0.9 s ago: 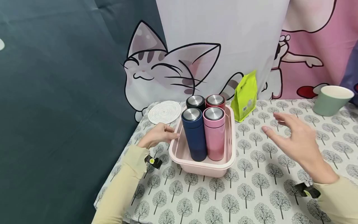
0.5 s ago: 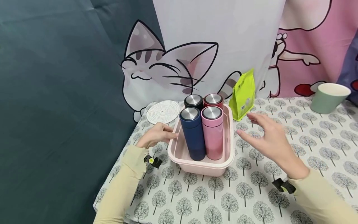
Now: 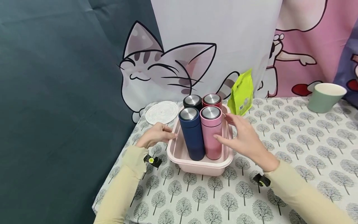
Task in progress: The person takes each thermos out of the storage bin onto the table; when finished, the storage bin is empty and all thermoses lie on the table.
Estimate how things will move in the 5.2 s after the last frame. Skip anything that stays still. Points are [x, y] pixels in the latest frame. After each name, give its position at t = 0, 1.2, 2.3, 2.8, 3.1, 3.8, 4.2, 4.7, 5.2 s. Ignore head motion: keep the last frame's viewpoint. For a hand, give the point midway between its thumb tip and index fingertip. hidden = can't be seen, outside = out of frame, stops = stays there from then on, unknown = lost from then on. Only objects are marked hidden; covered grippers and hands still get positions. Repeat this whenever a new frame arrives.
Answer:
pink thermos: [212, 133] [212, 132] [214, 119] [215, 114] [219, 110] [232, 101] [240, 100] [248, 102] [248, 105]
right hand: [219, 126] [211, 128] [215, 115] [217, 108] [220, 104] [233, 96] [241, 95] [250, 99] [249, 101]

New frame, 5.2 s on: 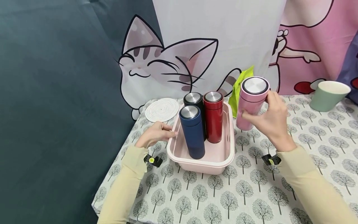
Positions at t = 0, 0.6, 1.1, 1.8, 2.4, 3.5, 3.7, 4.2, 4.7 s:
right hand: [252, 100] [251, 102] [253, 104] [256, 102] [258, 101] [255, 106] [252, 107] [240, 108] [229, 111]

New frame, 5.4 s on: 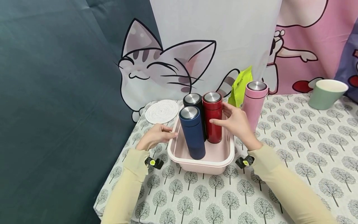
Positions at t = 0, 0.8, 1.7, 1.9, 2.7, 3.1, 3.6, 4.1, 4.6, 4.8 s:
red thermos: [213, 118] [214, 119] [217, 114] [217, 115] [221, 113] [224, 111] [231, 109] [245, 105] [256, 105] [258, 105]
right hand: [215, 111] [214, 112] [217, 110] [218, 111] [221, 108] [223, 106] [231, 106] [245, 103] [256, 102] [258, 102]

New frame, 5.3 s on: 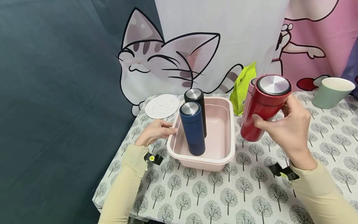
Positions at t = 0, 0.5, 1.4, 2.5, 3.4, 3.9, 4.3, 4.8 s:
red thermos: [263, 108] [265, 108] [271, 110] [283, 108] [289, 109] [286, 109] stops
right hand: [264, 104] [267, 104] [276, 105] [287, 101] [290, 103] [307, 96] [309, 95] [302, 96]

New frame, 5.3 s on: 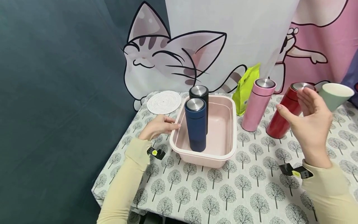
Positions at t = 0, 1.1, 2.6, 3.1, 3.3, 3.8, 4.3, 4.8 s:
navy blue thermos: [196, 125] [196, 125] [196, 125] [196, 125] [196, 125] [199, 125] [207, 117] [223, 107]
right hand: [292, 98] [246, 106] [202, 120] [196, 123] [196, 123] [200, 121] [209, 115] [225, 105]

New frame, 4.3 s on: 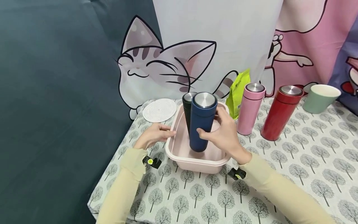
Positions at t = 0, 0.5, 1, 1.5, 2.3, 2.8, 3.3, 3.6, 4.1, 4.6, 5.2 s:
navy blue thermos: [201, 122] [216, 112] [227, 106] [246, 105] [271, 107] [274, 113] [278, 119] [282, 121] [288, 123] [298, 124] [306, 120]
right hand: [202, 120] [217, 109] [228, 105] [248, 107] [272, 109] [276, 112] [281, 118] [285, 119] [291, 119] [301, 119] [311, 115]

